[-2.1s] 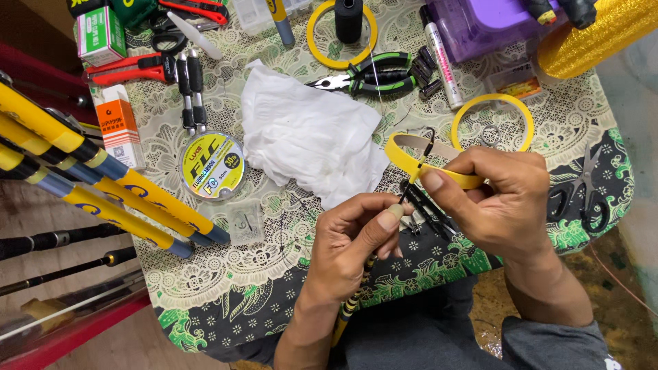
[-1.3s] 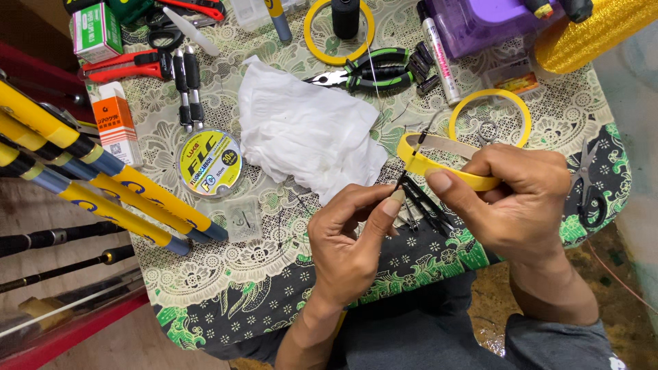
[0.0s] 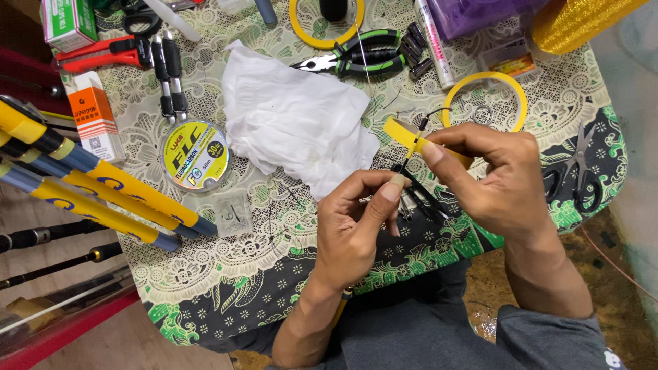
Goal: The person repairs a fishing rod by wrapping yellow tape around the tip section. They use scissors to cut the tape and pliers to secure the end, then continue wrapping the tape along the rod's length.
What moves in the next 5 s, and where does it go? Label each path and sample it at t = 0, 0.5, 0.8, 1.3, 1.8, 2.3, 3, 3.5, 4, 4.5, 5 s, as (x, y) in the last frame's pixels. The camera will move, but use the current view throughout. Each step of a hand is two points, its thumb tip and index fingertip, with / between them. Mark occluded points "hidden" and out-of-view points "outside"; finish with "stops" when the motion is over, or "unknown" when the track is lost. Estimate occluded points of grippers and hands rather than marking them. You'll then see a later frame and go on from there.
yellow and black telescopic fishing rod: (401, 171) (381, 200) (387, 174) (381, 180) (372, 182) (373, 183) (374, 191) (375, 192) (372, 192) (374, 193) (383, 174)
yellow tape roll: (424, 142) (416, 151) (414, 148) (411, 158) (402, 166) (404, 163) (418, 168) (417, 169) (405, 171) (399, 175) (484, 110)
black thread snips: (424, 195) (424, 195) (424, 195) (424, 195) (417, 193) (486, 154) (437, 107) (423, 116) (476, 115) (412, 188) (412, 188)
left hand: (395, 187)/(405, 182) (405, 184)/(389, 172) (397, 180)/(394, 172) (398, 176)/(390, 168) (390, 175)/(385, 169) (393, 177)/(387, 169) (398, 183)/(391, 170) (397, 184)/(391, 170) (397, 182)/(392, 173) (400, 183)/(396, 171) (391, 186)/(366, 148)
right hand: (426, 148)/(420, 149) (424, 164)/(418, 154) (421, 162)/(422, 164) (430, 168)/(421, 164) (416, 207)/(420, 171) (494, 166)/(472, 146) (428, 129)/(428, 97) (416, 146)/(409, 112) (476, 133)/(476, 104) (438, 205)/(428, 174) (462, 155)/(468, 143)

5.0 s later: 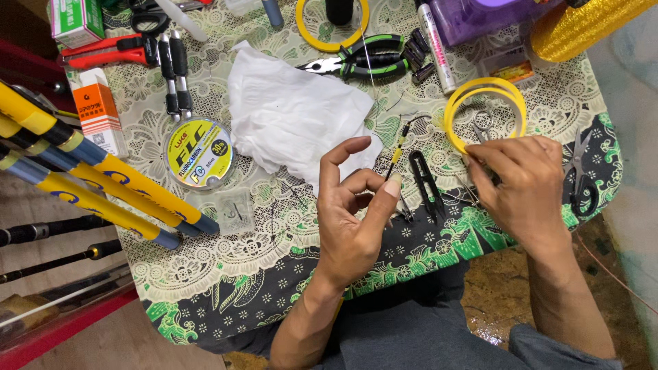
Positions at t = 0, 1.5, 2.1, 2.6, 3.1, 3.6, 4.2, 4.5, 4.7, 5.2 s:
yellow and black telescopic fishing rod: (390, 171) (392, 213) (388, 223) (393, 227) (384, 245) (381, 244) (390, 231) (399, 210) (399, 203) (414, 170)
left hand: (398, 183)/(373, 145) (391, 171)/(386, 167) (400, 263)/(377, 236) (392, 244)/(394, 233) (374, 257)/(392, 261) (373, 254)/(391, 261) (382, 243)/(399, 245) (394, 228)/(403, 222) (403, 215)/(407, 204) (411, 185)/(414, 170)
right hand: (464, 157)/(470, 145) (425, 138)/(428, 138) (428, 132)/(434, 132) (441, 144)/(449, 143) (391, 233)/(382, 228) (385, 235)/(378, 235) (410, 194)/(404, 191) (430, 141)/(427, 142) stops

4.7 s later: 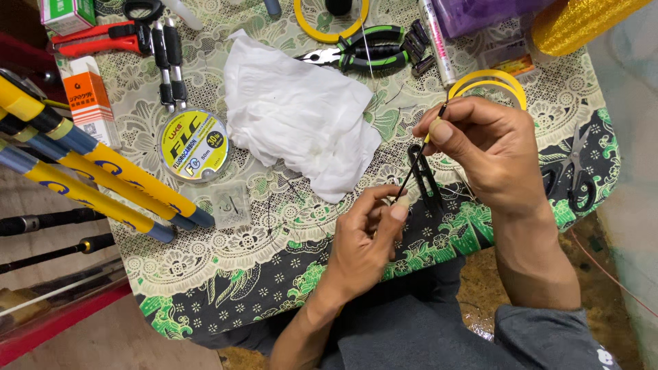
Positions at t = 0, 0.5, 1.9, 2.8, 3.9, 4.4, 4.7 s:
yellow and black telescopic fishing rod: (399, 195) (415, 162) (394, 191) (388, 206) (388, 211) stops
yellow tape roll: (487, 97) (487, 97) (465, 165) (467, 164) (465, 163) (457, 159) (453, 157)
left hand: (403, 208)/(406, 197) (412, 176)/(415, 161) (414, 171)/(407, 144) (412, 170)/(411, 146) (411, 172)/(410, 147) stops
right hand: (432, 128)/(430, 130) (428, 129)/(426, 129) (472, 173)/(481, 170) (470, 170)/(480, 168) (468, 168)/(476, 168) (445, 164)/(454, 171) (444, 162)/(454, 168)

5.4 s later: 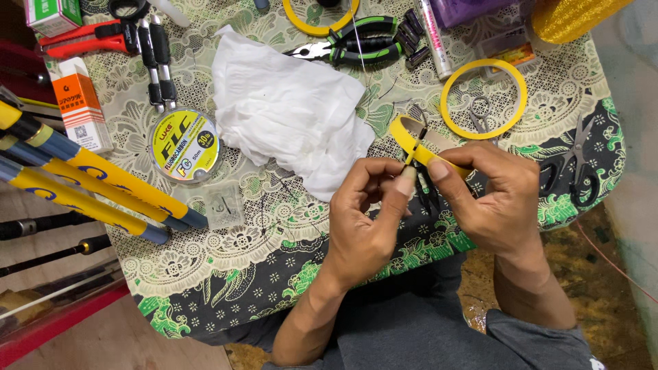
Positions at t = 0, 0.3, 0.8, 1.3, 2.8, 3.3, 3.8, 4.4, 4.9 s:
yellow and black telescopic fishing rod: (407, 164) (403, 162) (392, 161) (390, 164) (387, 167) (389, 167) (388, 175) stops
yellow tape roll: (428, 147) (428, 154) (393, 150) (405, 158) (407, 157) (408, 160) (409, 160) (417, 158) (406, 160)
black thread snips: (427, 191) (427, 191) (427, 191) (427, 191) (415, 201) (510, 160) (485, 78) (430, 94) (528, 52)
left hand: (411, 181)/(405, 173) (411, 174)/(402, 162) (403, 168)/(397, 162) (403, 168)/(396, 161) (402, 169)/(396, 163) (404, 169)/(398, 163) stops
right hand: (433, 162)/(435, 166) (435, 168)/(439, 168) (436, 169)/(448, 141) (421, 181)/(437, 158) (417, 222)/(418, 178) (511, 187)/(493, 156) (469, 113)/(475, 68) (421, 131)/(425, 87) (497, 93)/(510, 50)

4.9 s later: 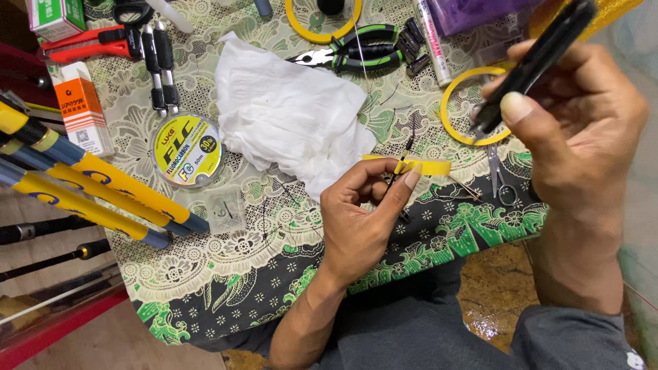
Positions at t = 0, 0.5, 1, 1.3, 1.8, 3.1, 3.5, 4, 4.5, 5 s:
yellow and black telescopic fishing rod: (392, 181) (396, 180) (397, 185) (409, 172) (416, 166) (380, 252) (375, 256) (376, 277) (371, 273) (367, 269)
yellow tape roll: (411, 166) (416, 167) (478, 127) (493, 117) stops
black thread snips: (535, 66) (421, 166) stops
left hand: (413, 176)/(405, 169) (416, 176)/(408, 168) (414, 180)/(396, 140) (417, 179)/(386, 131) (417, 181)/(409, 163) (389, 288)/(360, 258) (361, 299)/(348, 296) (355, 317)/(351, 303) (349, 317)/(349, 301) (346, 312)/(348, 297)
right hand: (500, 102)/(512, 61) (459, 188)/(449, 152) (462, 174)/(468, 160) (462, 147)/(464, 130) (427, 159)/(397, 156) (439, 149)/(449, 152) (439, 149)/(449, 153) (443, 192)/(425, 197) (409, 224)/(396, 220) (404, 216)/(392, 216)

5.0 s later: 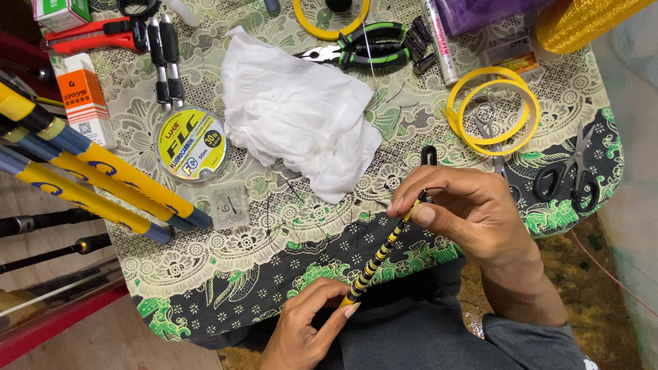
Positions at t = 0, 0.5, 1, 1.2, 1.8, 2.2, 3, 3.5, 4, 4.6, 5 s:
yellow and black telescopic fishing rod: (374, 264) (373, 264) (374, 265) (374, 265) (376, 265) (377, 269) (380, 271) (380, 272) (378, 270) (358, 262) (338, 225)
left hand: (351, 307)/(352, 293) (351, 307)/(350, 293) (353, 307)/(352, 293) (353, 306)/(353, 293) (354, 306)/(353, 294) (356, 307)/(356, 294) (357, 309)/(357, 297) (358, 309)/(358, 297) (355, 309)/(355, 296) (344, 299)/(344, 288) (336, 268)/(334, 255)
right hand: (414, 210)/(402, 210) (412, 211)/(400, 211) (415, 214)/(405, 210) (415, 210)/(406, 209) (412, 215)/(407, 209) (415, 220)/(412, 216) (422, 227)/(408, 216) (422, 222)/(413, 219) (425, 220)/(401, 209) (404, 221)/(381, 204) (358, 289)/(340, 273)

